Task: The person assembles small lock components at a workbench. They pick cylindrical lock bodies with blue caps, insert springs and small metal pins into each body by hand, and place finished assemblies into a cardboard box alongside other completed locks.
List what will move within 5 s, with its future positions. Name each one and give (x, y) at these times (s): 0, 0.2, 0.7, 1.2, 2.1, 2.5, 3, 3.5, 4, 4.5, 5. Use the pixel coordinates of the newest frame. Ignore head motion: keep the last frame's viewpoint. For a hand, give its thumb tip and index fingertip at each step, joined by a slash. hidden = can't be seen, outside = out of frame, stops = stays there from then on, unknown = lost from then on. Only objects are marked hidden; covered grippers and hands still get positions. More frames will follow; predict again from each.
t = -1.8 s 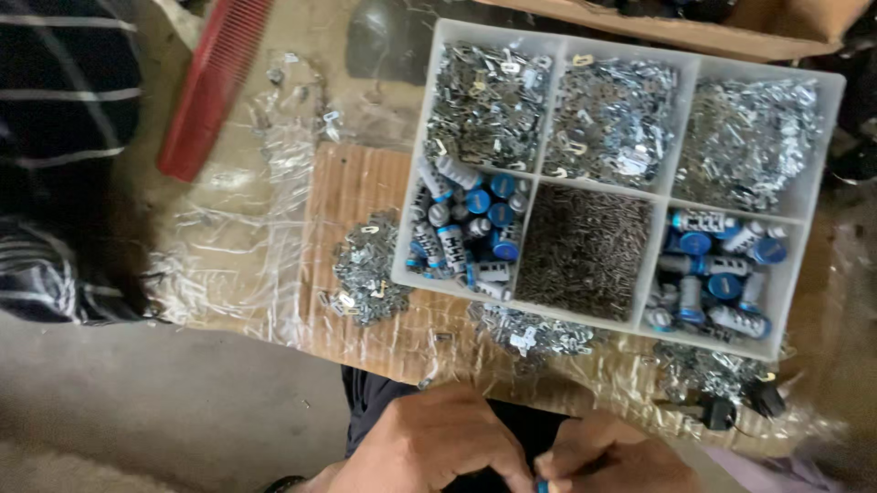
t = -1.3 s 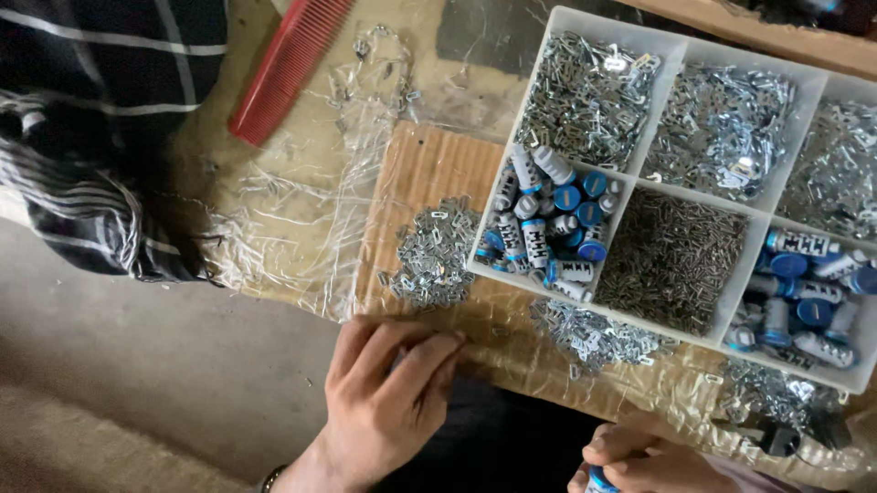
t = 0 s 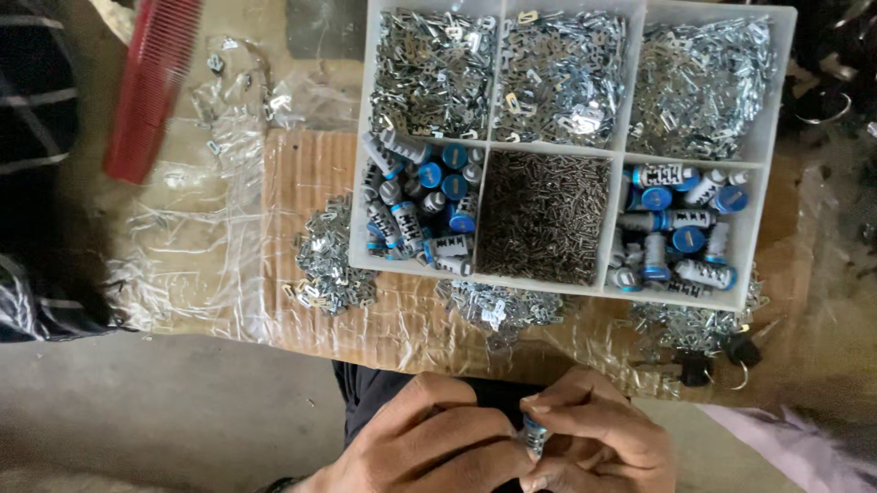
blue-capped lock cylinder: (533, 435) (472, 488) (574, 439) (600, 452) (786, 445) (590, 423) (552, 452) (589, 278) (637, 48) outside outside
black-headed keys on a ring: (717, 363) (717, 363) (717, 363) (717, 363) (745, 375) (448, 409) hidden hidden hidden outside outside
blue-capped lock cylinder: hidden hidden hidden hidden hidden hidden hidden hidden hidden (649, 240) (649, 176)
left hand: (490, 473)/(496, 454) (477, 476)/(489, 449) (519, 460)/(514, 450) (556, 458)/(552, 452) (686, 408)/(705, 374) (524, 406)/(493, 385) (471, 421)/(450, 431) (466, 429)/(456, 426) (474, 454)/(482, 432) (521, 226)/(522, 213) (553, 224)/(555, 203)
right hand: (542, 466)/(548, 417) (509, 483)/(503, 458) (553, 470)/(567, 412) (555, 467)/(563, 421) (762, 447)/(755, 401) (559, 420)/(564, 391) (530, 420)/(521, 420) (550, 445)/(510, 423) (534, 467)/(505, 422) (680, 300)/(640, 254) (681, 191)/(667, 138)

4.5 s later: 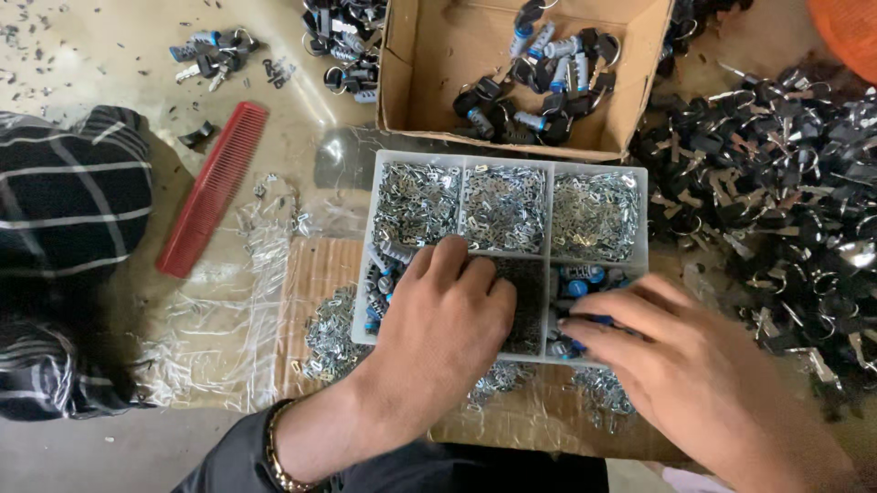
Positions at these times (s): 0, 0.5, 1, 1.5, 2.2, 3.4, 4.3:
blue-capped lock cylinder: (592, 323) (576, 275) (565, 299) (566, 310) (554, 317) (550, 309) (547, 318)
left hand: (486, 312)/(485, 303) (508, 311)/(507, 295) (526, 317)/(516, 300) (499, 313)/(494, 296) (531, 319)/(508, 314) (522, 315)/(520, 296) (527, 318)/(523, 300)
right hand: (622, 374)/(585, 335) (598, 286)/(584, 249) (569, 324)/(578, 285) (561, 332)/(581, 286) (563, 334)/(566, 302) (556, 327)/(567, 283) (558, 331)/(564, 296)

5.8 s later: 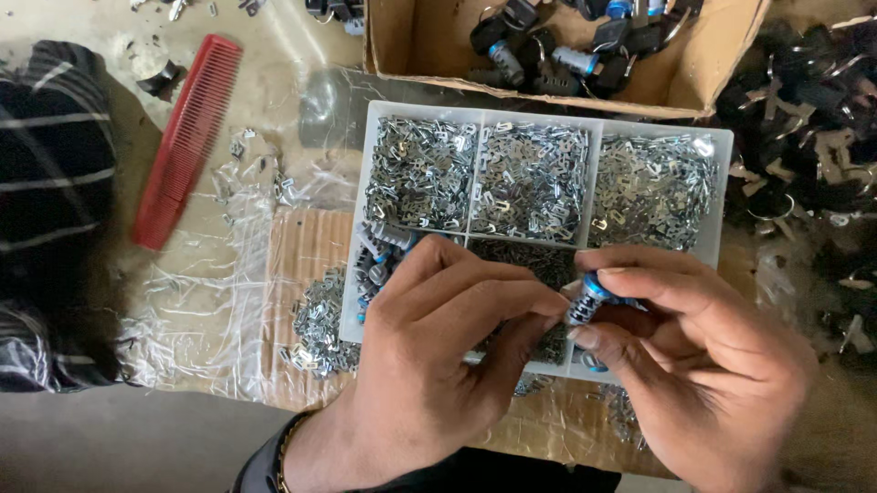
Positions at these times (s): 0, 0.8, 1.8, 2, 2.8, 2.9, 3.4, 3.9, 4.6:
left hand: (542, 322)/(545, 300) (566, 314)/(525, 293) (548, 329)/(530, 320) (537, 312)/(525, 303) (530, 283)/(526, 268) (538, 286)/(524, 270) (529, 286)/(516, 276) (555, 324)/(555, 300) (551, 331)/(531, 313)
right hand: (590, 325)/(611, 269) (587, 324)/(599, 277) (591, 329)/(598, 288) (590, 329)/(598, 287) (584, 322)/(609, 261) (585, 318)/(610, 255) (592, 317)/(618, 257) (592, 323)/(608, 276) (578, 340)/(605, 298)

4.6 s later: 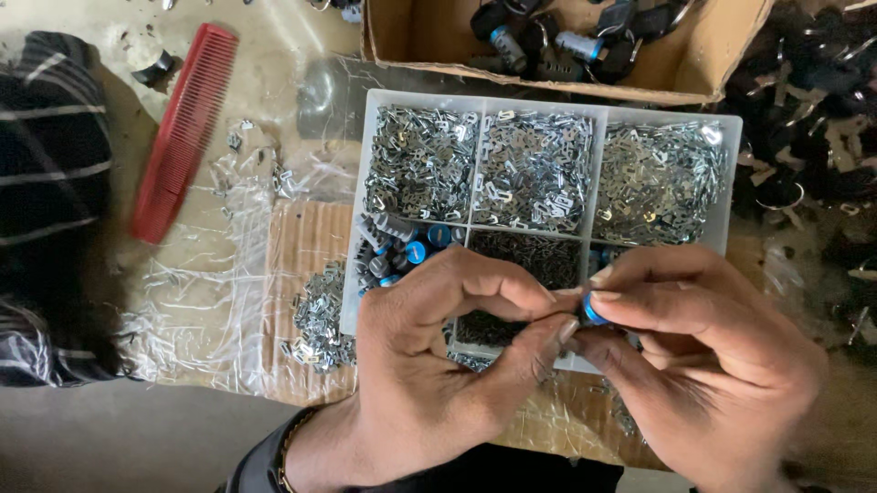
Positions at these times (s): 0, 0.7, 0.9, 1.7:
left hand: (555, 324)/(534, 305) (548, 324)/(540, 304) (542, 330)/(540, 317) (529, 285)/(524, 275)
right hand: (582, 332)/(610, 290) (586, 329)/(609, 297) (582, 330)/(608, 296) (586, 317)/(611, 272)

